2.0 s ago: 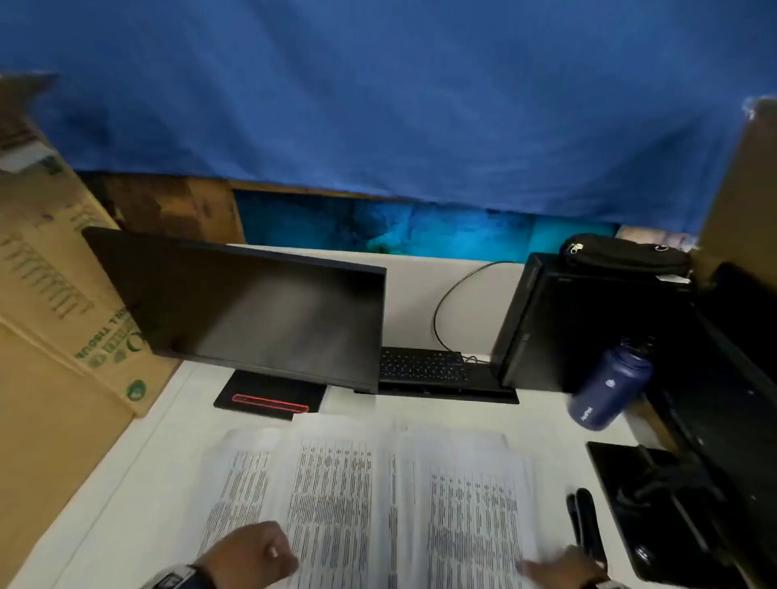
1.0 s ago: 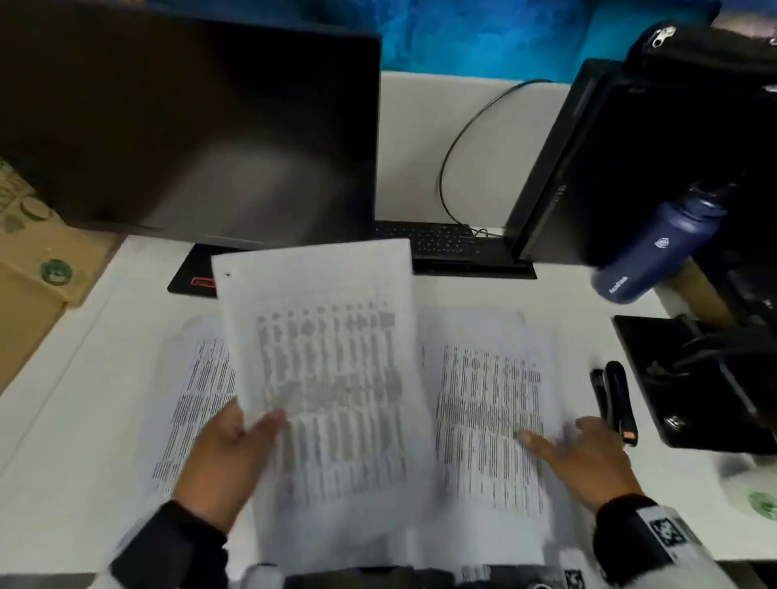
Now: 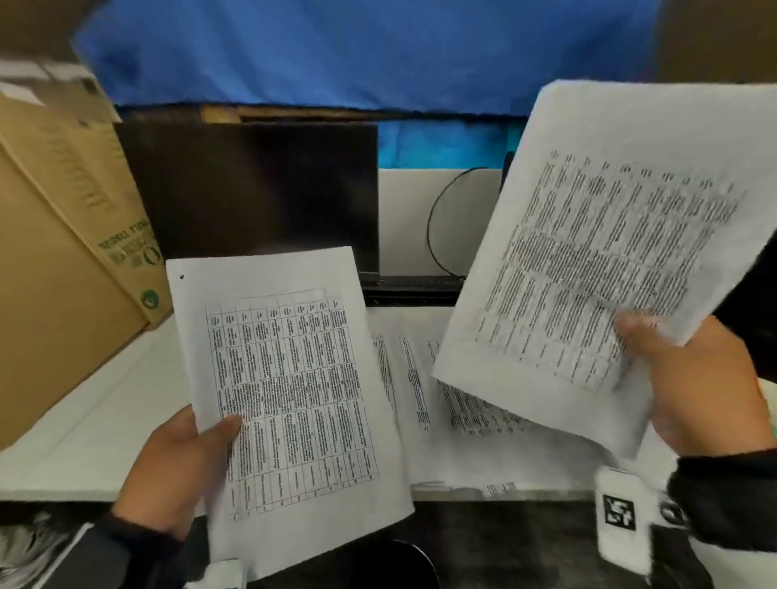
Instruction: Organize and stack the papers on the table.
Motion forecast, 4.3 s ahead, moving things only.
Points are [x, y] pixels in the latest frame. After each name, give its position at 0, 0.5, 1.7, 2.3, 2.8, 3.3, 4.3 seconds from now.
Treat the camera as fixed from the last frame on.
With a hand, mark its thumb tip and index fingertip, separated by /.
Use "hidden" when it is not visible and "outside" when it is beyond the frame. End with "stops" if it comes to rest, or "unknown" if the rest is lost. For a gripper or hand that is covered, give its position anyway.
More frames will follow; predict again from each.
stack of printed papers: [289, 403] [416, 426] [346, 411] [345, 398] [414, 285] [396, 338] [300, 375]
printed paper sheet: hidden hidden [478, 400] [505, 283] hidden hidden hidden
left hand: [238, 415]/[248, 409] [345, 425]/[352, 434] [280, 432]/[296, 416] [287, 410]/[303, 395] [333, 330]/[348, 321] [341, 387]/[353, 367] [264, 418]/[272, 400]
right hand: [626, 315]/[624, 293] [468, 428]/[482, 413] [528, 422]/[548, 411] [558, 328]/[559, 306] [479, 323]/[494, 297] [476, 365]/[465, 334] [492, 349]/[485, 328]

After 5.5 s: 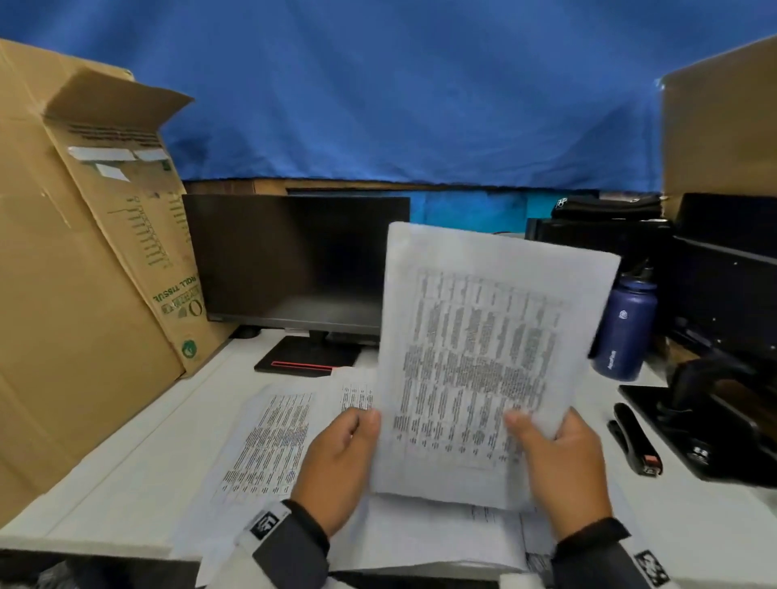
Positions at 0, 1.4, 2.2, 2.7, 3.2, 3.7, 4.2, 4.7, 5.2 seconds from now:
stack of printed papers: [480, 367] [470, 480] [446, 425] [457, 407] [444, 420] [477, 397] [605, 427] [646, 417] [614, 432]
printed paper sheets: hidden hidden hidden hidden [348, 450] [348, 450] [374, 473] [416, 447] [303, 468]
left hand: [373, 408]/[378, 440] [392, 492]/[391, 486] [398, 456]/[380, 425] [367, 430]/[376, 419] [373, 484]/[377, 444] [378, 469]/[390, 456] [328, 506]/[304, 458] [362, 444]/[355, 438] [244, 488]/[234, 488]
right hand: [511, 412]/[515, 405] [533, 526]/[528, 495] [524, 466]/[532, 423] [541, 433]/[523, 415] [516, 439]/[510, 418] [524, 430]/[522, 419] [646, 480]/[651, 458] [686, 474]/[700, 453] [652, 478]/[662, 463]

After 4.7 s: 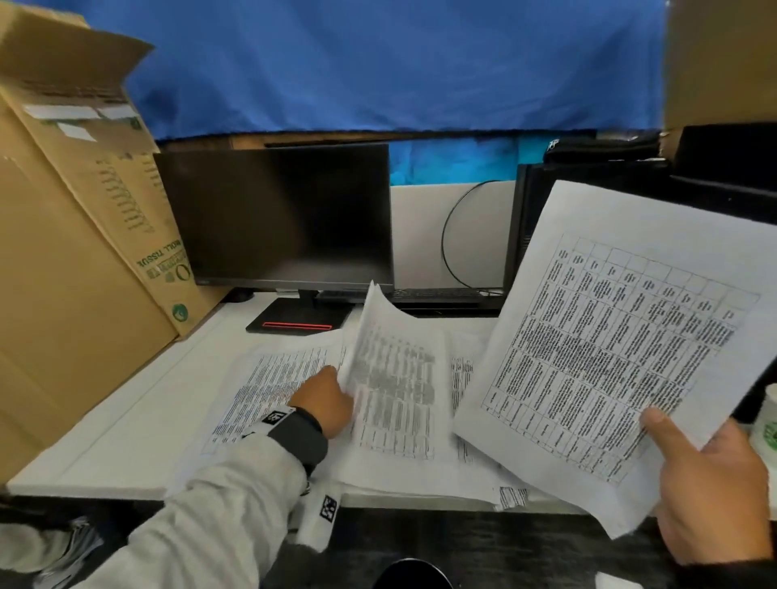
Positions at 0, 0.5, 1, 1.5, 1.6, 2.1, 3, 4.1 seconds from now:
stack of printed papers: [613, 355] [582, 370] [573, 373] [574, 376] [573, 376] [605, 368] [643, 363] [437, 367]
printed paper sheets: [395, 395] [290, 418] [290, 422] [284, 414] [272, 403] [273, 289] [419, 424] hidden
left hand: [344, 394]/[338, 389] [235, 437]/[227, 438] [242, 440]/[235, 439] [220, 421]/[220, 414] [214, 406]/[216, 394] [262, 301]/[264, 276] [367, 421]/[359, 393] [367, 378]/[366, 357]
right hand: [648, 407]/[662, 385] [616, 412]/[626, 397] [602, 417]/[615, 410] [606, 420]/[612, 401] [607, 419]/[616, 397] [637, 414]/[642, 398] [667, 414]/[677, 393] [513, 416]/[506, 392]

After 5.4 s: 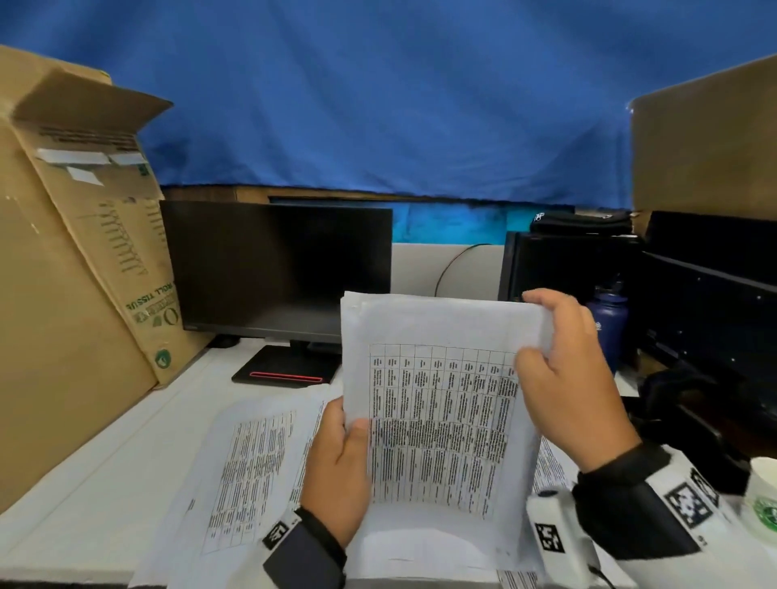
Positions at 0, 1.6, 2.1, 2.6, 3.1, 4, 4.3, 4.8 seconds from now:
stack of printed papers: [439, 431] hidden hidden hidden [300, 497] [393, 429] [389, 428] [399, 417]

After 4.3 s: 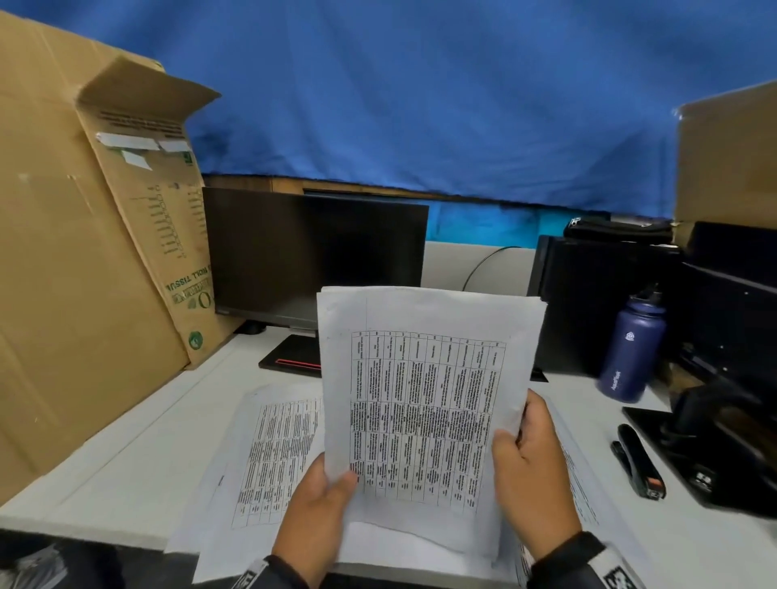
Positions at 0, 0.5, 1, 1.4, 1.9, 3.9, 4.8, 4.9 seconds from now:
stack of printed papers: [422, 419] [430, 411] [389, 391] [375, 403] [373, 396] hidden hidden hidden
printed paper sheets: hidden [531, 482] [531, 482] [531, 482] [531, 482] [498, 418] [393, 462] [390, 442]
left hand: [353, 473]/[362, 449] [346, 471]/[359, 470] [322, 465]/[337, 458] [317, 483]/[330, 473] [314, 479]/[322, 463] unknown
right hand: [499, 430]/[490, 388] [479, 503]/[479, 461] [471, 503]/[477, 497] [461, 528]/[460, 557] [463, 510]/[482, 467] [538, 404]/[555, 394] [461, 449]/[462, 449] [460, 431]/[458, 438]

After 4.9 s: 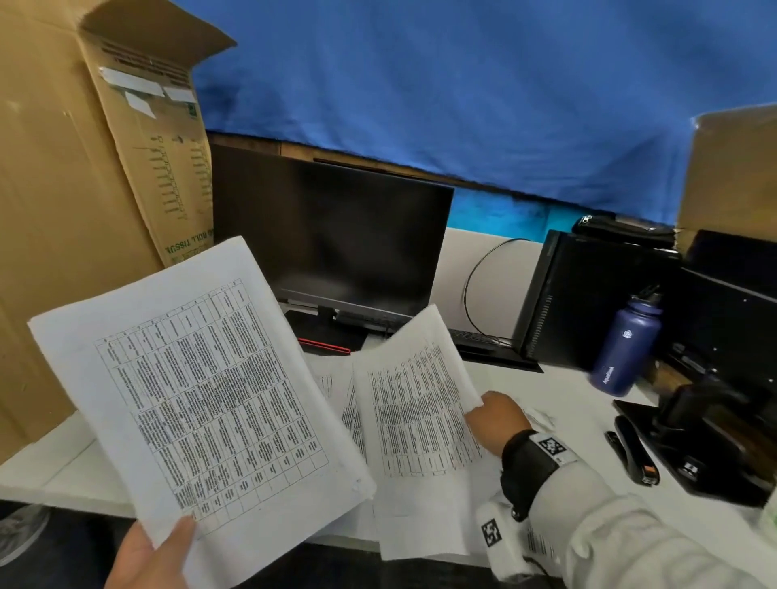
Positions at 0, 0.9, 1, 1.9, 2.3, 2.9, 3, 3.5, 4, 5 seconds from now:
stack of printed papers: hidden [227, 408] [233, 407] [536, 355] [543, 392] [500, 399] [503, 402] [514, 410] [574, 412] [575, 441]
printed paper sheets: [422, 423] [429, 346] [452, 307] hidden hidden hidden hidden hidden hidden hidden
printed paper sheets: [321, 441] [321, 441] [321, 441] [321, 441] [321, 441] [321, 441] [321, 441] [321, 441] [321, 441] [307, 362]
right hand: [475, 415]/[472, 421] [468, 345]/[465, 332] [500, 312]/[498, 300] [602, 405]/[631, 373] [592, 438]/[614, 413] [584, 444]/[587, 410] [580, 450]/[576, 417] [582, 462]/[570, 435] [600, 478]/[611, 456] [609, 504]/[613, 478]

